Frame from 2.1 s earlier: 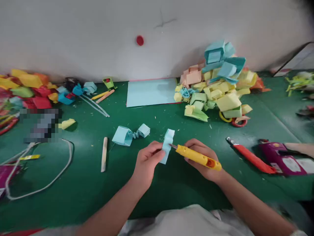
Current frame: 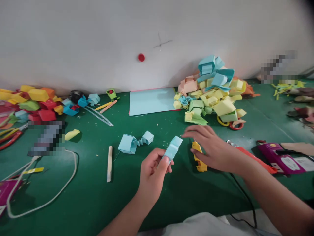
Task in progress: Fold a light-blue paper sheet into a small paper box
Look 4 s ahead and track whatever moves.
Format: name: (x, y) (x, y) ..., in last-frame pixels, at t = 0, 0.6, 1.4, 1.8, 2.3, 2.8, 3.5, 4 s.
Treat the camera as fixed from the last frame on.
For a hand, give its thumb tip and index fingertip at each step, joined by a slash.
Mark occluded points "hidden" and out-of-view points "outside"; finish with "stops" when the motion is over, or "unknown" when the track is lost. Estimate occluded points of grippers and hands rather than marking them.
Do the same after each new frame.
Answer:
folded light-blue paper strip: (172, 151) (169, 151) (170, 174) (165, 180) (160, 173) (169, 160) (173, 189) (178, 194)
light-blue paper box with spring: (134, 142) (143, 139) (165, 142) (165, 154) (165, 154) (169, 146) (168, 161) (171, 165)
left hand: (170, 156)/(173, 164) (169, 156)/(173, 163) (169, 176)/(168, 184) (172, 171)/(171, 180) (157, 160)/(169, 178) (163, 167)/(173, 168) (155, 144)/(165, 150) (163, 169)/(167, 143)
right hand: (195, 149)/(184, 139) (160, 142)/(154, 136) (182, 149)/(176, 137) (182, 176)/(175, 154) (178, 176)/(178, 156) (181, 162)/(179, 146) (186, 181)/(183, 165) (184, 165)/(184, 159)

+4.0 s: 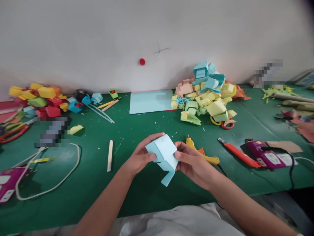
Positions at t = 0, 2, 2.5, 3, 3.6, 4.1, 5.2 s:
folded light-blue paper strip: (168, 177) hidden (171, 163) stops
white marker pen: (110, 155) (110, 155) (110, 155) (110, 155) (117, 135) (182, 134) (185, 147)
small translucent pen cap: (109, 168) (109, 168) (109, 168) (109, 168) (115, 136) (181, 133) (187, 131)
right hand: (174, 153)/(176, 150) (163, 199)/(144, 192) unknown

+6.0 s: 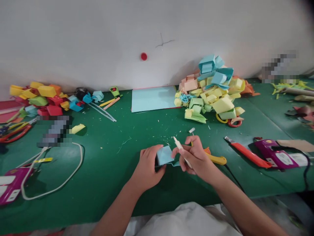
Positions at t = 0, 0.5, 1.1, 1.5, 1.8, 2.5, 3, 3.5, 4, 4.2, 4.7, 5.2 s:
folded light-blue paper strip: (176, 164) hidden hidden hidden (174, 163) hidden hidden (133, 152) (133, 152) (133, 152) (133, 152) hidden
light-blue paper box with spring: (165, 155) (163, 156) (164, 157) (163, 156) (164, 157) (129, 137) (135, 141) stops
white marker pen: (183, 152) (191, 162) (184, 161) (186, 161) (195, 157) (253, 149) (268, 155) (281, 159) (284, 154) (272, 154) (239, 165) (230, 152)
small translucent pen cap: (192, 130) (192, 130) (192, 130) (192, 130) (192, 130) (192, 130) (192, 130) (192, 126) (181, 127) (190, 143) (189, 161) (195, 149)
left hand: (161, 165)/(163, 149) (160, 165)/(161, 149) (158, 167)/(161, 150) (158, 166)/(161, 150) (157, 165)/(161, 149) (130, 144)/(127, 135) (158, 146)/(161, 139) (193, 127)/(191, 129) (182, 128)/(178, 128) (189, 147)/(186, 145) (191, 164)/(192, 160) (158, 154)/(159, 139)
right hand: (181, 149)/(181, 146) (178, 167)/(174, 164) (173, 160)/(173, 160) (175, 163)/(175, 163) (185, 158)/(185, 159) (234, 146)/(234, 146) (244, 151)/(246, 150) (253, 153)/(253, 151) (256, 149)/(254, 146) (245, 152)/(243, 148) (218, 165)/(220, 162) (219, 151)/(219, 149)

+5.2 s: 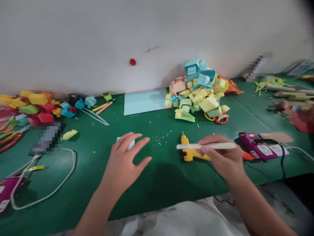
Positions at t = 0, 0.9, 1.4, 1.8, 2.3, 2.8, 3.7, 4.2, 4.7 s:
light-blue paper box with spring: (126, 142) (180, 86) (181, 88) (164, 99) (187, 95) stops
white marker pen: (207, 146) (156, 139) (155, 130) (153, 120) stops
small translucent pen cap: (181, 147) (148, 145) (146, 142) (145, 140) stops
light-blue paper sheet: (145, 102) (145, 102) (145, 102) (145, 102) (145, 102) (145, 102) (144, 100) (143, 99) (125, 104)
left hand: (148, 154)/(149, 139) (179, 97)/(180, 80) (183, 101)/(181, 77) (161, 108)/(156, 94) (181, 100)/(185, 83) (180, 98)/(186, 80) (142, 112)/(142, 107) (138, 106)/(139, 108) (108, 107)/(113, 106)
right hand: (201, 147)/(201, 145) (150, 153)/(152, 156) unknown

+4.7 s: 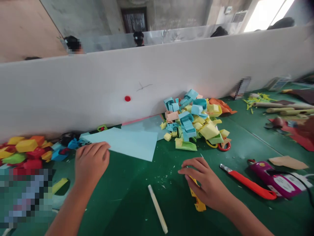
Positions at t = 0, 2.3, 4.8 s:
white marker pen: (158, 208) (190, 193) (103, 192)
small translucent pen cap: (151, 189) (185, 181) (95, 186)
light-blue paper sheet: (125, 142) (131, 205) (158, 177)
right hand: (190, 176)/(180, 175) (200, 210)/(189, 200) (162, 213)/(152, 201)

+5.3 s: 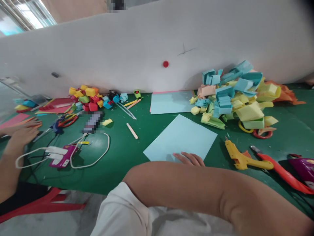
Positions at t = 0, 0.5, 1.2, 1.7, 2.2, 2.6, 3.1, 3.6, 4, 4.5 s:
light-blue paper sheet: (179, 145) (183, 155) (181, 148) (180, 147) (182, 139) (179, 141) (180, 139) (179, 138) (181, 136) (183, 135)

